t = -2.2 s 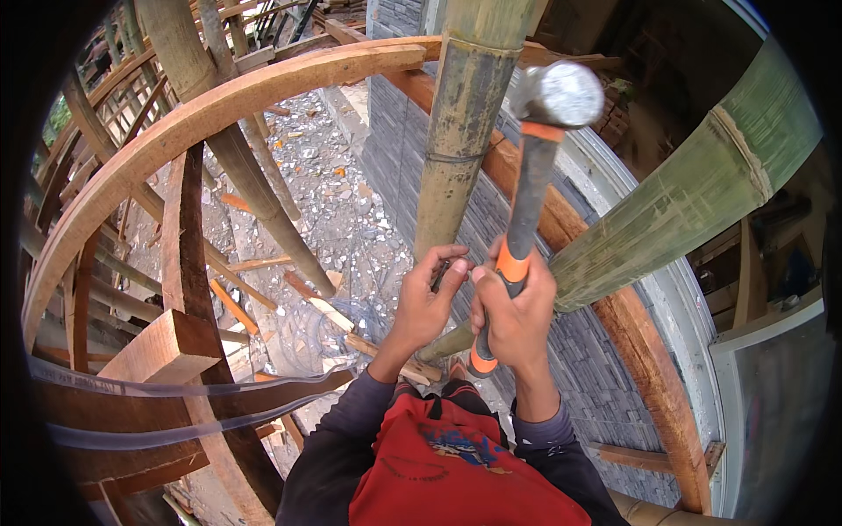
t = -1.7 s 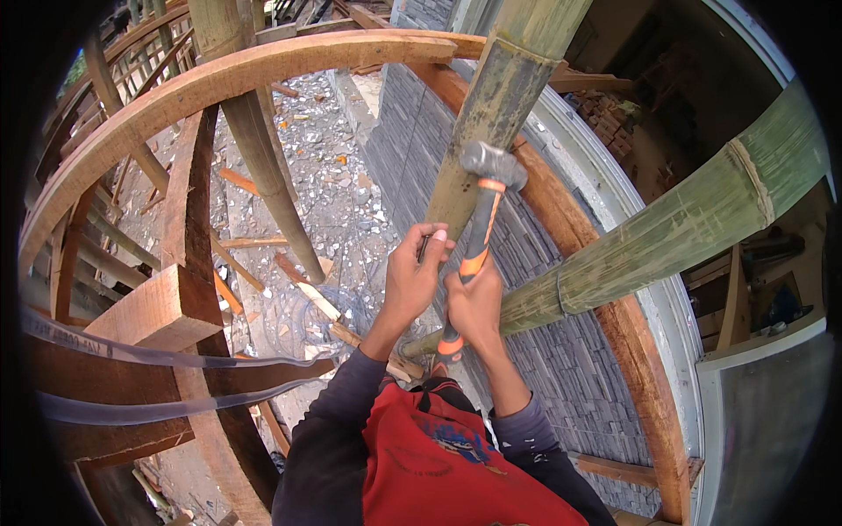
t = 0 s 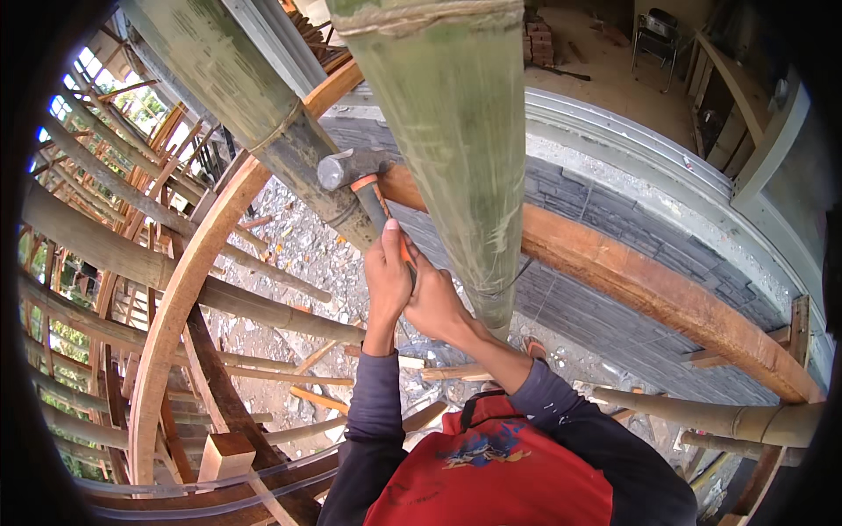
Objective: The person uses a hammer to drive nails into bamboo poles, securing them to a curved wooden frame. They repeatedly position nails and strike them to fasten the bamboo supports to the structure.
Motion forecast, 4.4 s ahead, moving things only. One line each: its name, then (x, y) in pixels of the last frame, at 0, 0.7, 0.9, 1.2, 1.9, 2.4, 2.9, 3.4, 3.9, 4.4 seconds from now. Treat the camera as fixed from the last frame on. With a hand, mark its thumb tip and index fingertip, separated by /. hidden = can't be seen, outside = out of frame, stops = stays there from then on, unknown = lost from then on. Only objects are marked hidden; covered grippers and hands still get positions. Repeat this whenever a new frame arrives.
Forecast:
sledge hammer with orange and black handle: (370, 200) (361, 231) (267, 316) (374, 223) (354, 201) (368, 214) (348, 209) (216, 411) (252, 231) (342, 201)
left hand: (390, 226)/(410, 251) (387, 247)/(402, 268) (349, 303)/(366, 276) (395, 236)/(413, 259) (375, 224)/(398, 251) (395, 228)/(409, 257) (381, 242)/(394, 254) (312, 332)/(337, 288) (326, 252)/(358, 247) (376, 219)/(394, 247)
right hand: (394, 284)/(406, 249) (390, 309)/(396, 269) (369, 313)/(371, 272) (395, 291)/(406, 252) (383, 286)/(394, 242) (391, 286)/(397, 245) (376, 285)/(376, 252) (345, 306)/(341, 280) (361, 289)/(367, 253) (379, 286)/(390, 241)

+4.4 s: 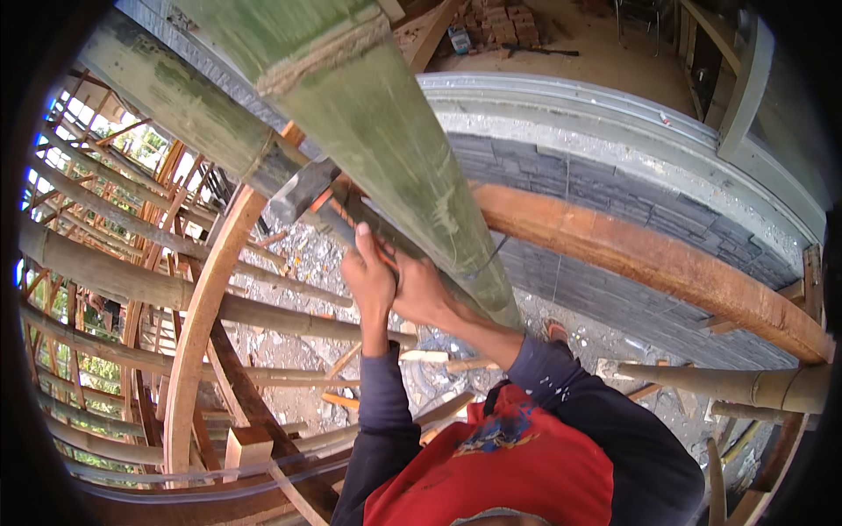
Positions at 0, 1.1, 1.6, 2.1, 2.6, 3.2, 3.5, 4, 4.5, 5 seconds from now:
sledge hammer with orange and black handle: (331, 213) (301, 299) (339, 279) (472, 285) (513, 362) (424, 265) (396, 266) (400, 239) (502, 324) (482, 301)
left hand: (363, 225)/(385, 249) (366, 277)/(369, 266) (386, 266)/(396, 272) (475, 307)/(458, 294) (479, 324)/(467, 319) (424, 275)/(416, 280) (404, 274)/(397, 281) (410, 251)/(400, 264) (447, 293)/(441, 288) (468, 305)/(442, 288)
right hand: (376, 286)/(381, 243) (364, 292)/(362, 265) (383, 302)/(376, 269) (447, 332)/(444, 307) (451, 325)/(449, 304) (414, 300)/(418, 284) (413, 301)/(418, 288) (411, 291)/(415, 281) (415, 301)/(404, 278) (424, 314)/(421, 292)

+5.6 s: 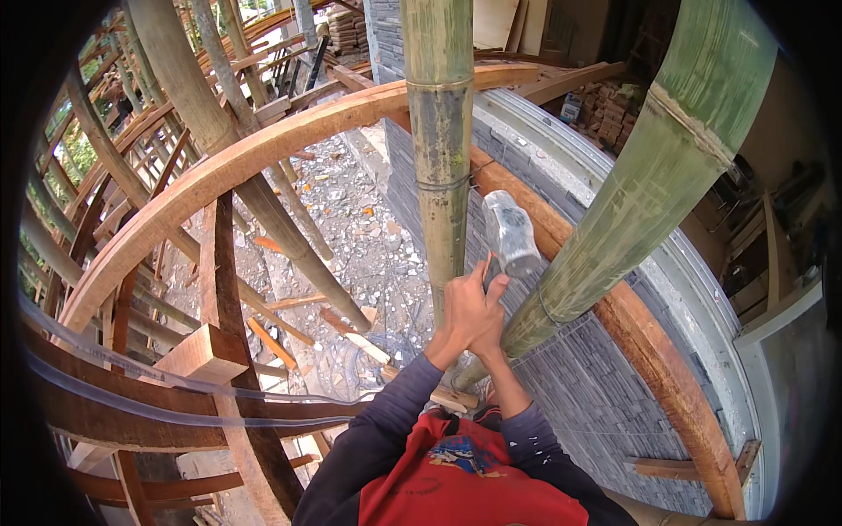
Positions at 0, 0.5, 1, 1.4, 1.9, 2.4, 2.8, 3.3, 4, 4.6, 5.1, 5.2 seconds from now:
sledge hammer with orange and black handle: (501, 256) (471, 235) (570, 342) (549, 276) (480, 249) (484, 235) (665, 383) (401, 259) (472, 249) (430, 232) (460, 225) (473, 220)
left hand: (512, 276)/(495, 274) (488, 264)/(469, 266) (524, 311)/(511, 302) (546, 301)/(516, 281) (492, 258)/(476, 274) (523, 287)/(507, 281) (631, 351)/(602, 321) (420, 258)/(431, 277) (485, 256)/(469, 266) (441, 238)/(445, 264) (488, 246)/(468, 256) (481, 235)/(463, 253)
right hand: (469, 301)/(483, 291) (440, 295)/(448, 282) (489, 300)/(498, 271) (469, 286)/(480, 266) (447, 301)/(454, 303) (495, 291)/(489, 291) (522, 290)/(532, 272) (416, 306)/(423, 293) (441, 305)/(448, 301) (430, 293)/(434, 284) (444, 270)/(449, 261) (436, 272)/(444, 268)

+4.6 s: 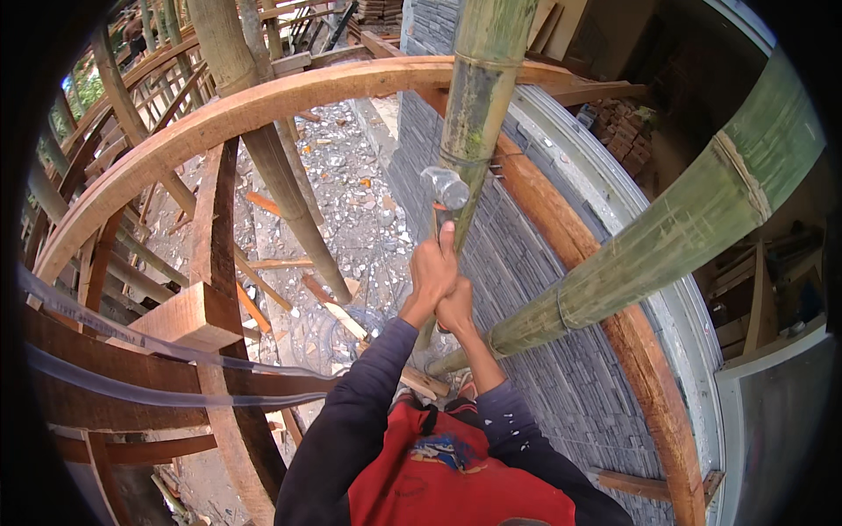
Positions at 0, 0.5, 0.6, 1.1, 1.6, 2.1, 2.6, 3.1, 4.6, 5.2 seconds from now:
sledge hammer with orange and black handle: (443, 214) (479, 213) (491, 210) (481, 211) (605, 406) (635, 297) (468, 197) (496, 195) (590, 236) (529, 179)
left hand: (456, 222)/(453, 249) (505, 240)/(481, 246) (499, 226)/(474, 242) (518, 247)/(497, 254) (577, 360)/(560, 315) (610, 284)/(582, 256) (481, 208)/(467, 219) (502, 211)/(473, 220) (510, 301)/(505, 269) (479, 281)/(473, 258)
right hand: (433, 276)/(437, 268) (455, 255)/(460, 247) (443, 255)/(451, 253) (460, 245)/(466, 230) (514, 286)/(525, 248) (497, 258)/(517, 234) (445, 265)/(454, 255) (429, 246)/(434, 243) (513, 253)/(516, 251) (488, 214)/(490, 221)

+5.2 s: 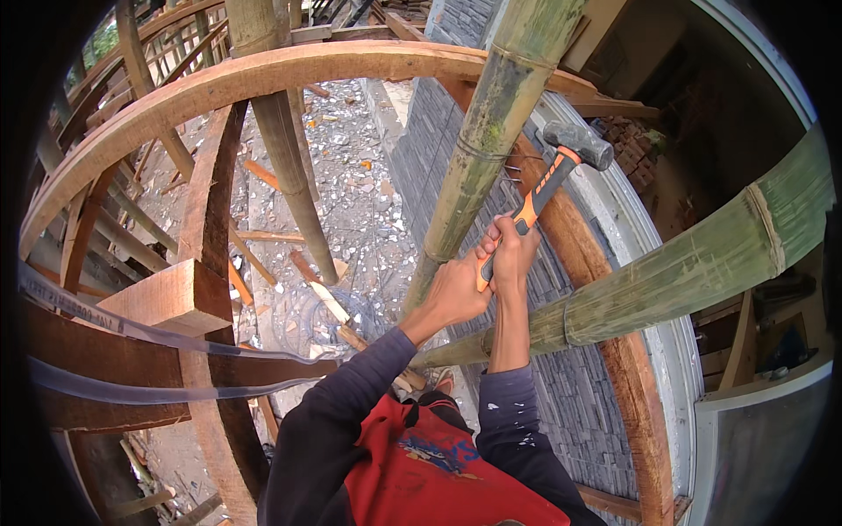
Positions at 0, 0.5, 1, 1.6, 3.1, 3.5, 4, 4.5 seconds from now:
sledge hammer with orange and black handle: (546, 188) (611, 175) (591, 244) (599, 258) (508, 178) (588, 238) (596, 252) (557, 208)
left hand: (479, 282)/(475, 258) (518, 300)/(509, 280) (468, 246)/(475, 224) (497, 239)/(501, 223) (427, 269)/(419, 252) (515, 212)/(514, 194) (518, 228)/(512, 209) (473, 276)/(464, 259)
right hand: (501, 217)/(501, 225) (536, 208)/(533, 210) (547, 207)/(553, 209) (586, 227)/(595, 231) (451, 202)/(461, 198) (581, 205)/(589, 214) (590, 212)/(599, 220) (499, 224)/(511, 221)

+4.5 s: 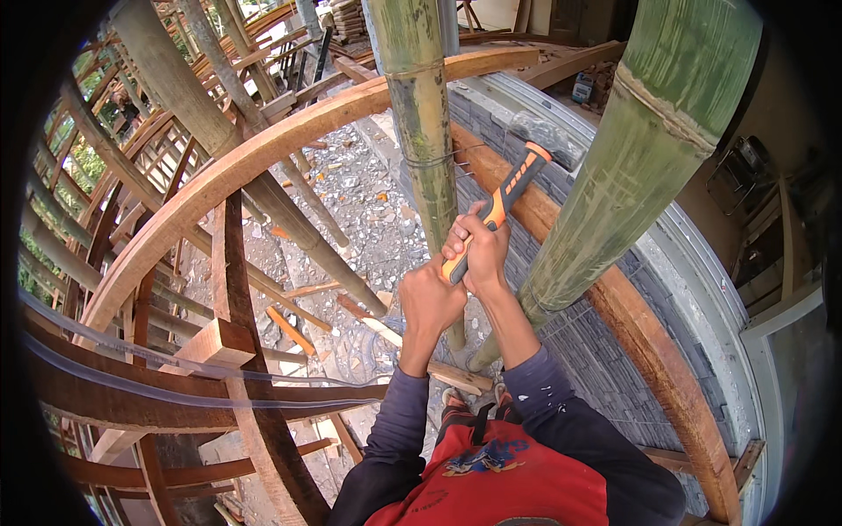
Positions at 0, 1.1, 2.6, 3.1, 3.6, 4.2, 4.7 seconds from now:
sledge hammer with orange and black handle: (513, 184) (502, 249) (481, 255) (515, 192) (650, 168) (574, 172) (459, 214)
left hand: (459, 272)/(448, 260) (491, 334)/(481, 327) (495, 342)/(485, 325) (488, 281)/(482, 269) (515, 240)/(501, 221) (498, 264)/(484, 238) (482, 298)/(476, 291)
right hand: (460, 220)/(471, 213) (463, 292)/(472, 292) (462, 297)/(466, 299) (466, 227)/(468, 214) (511, 175)/(521, 165) (477, 221)/(478, 217) (445, 260)/(445, 259)

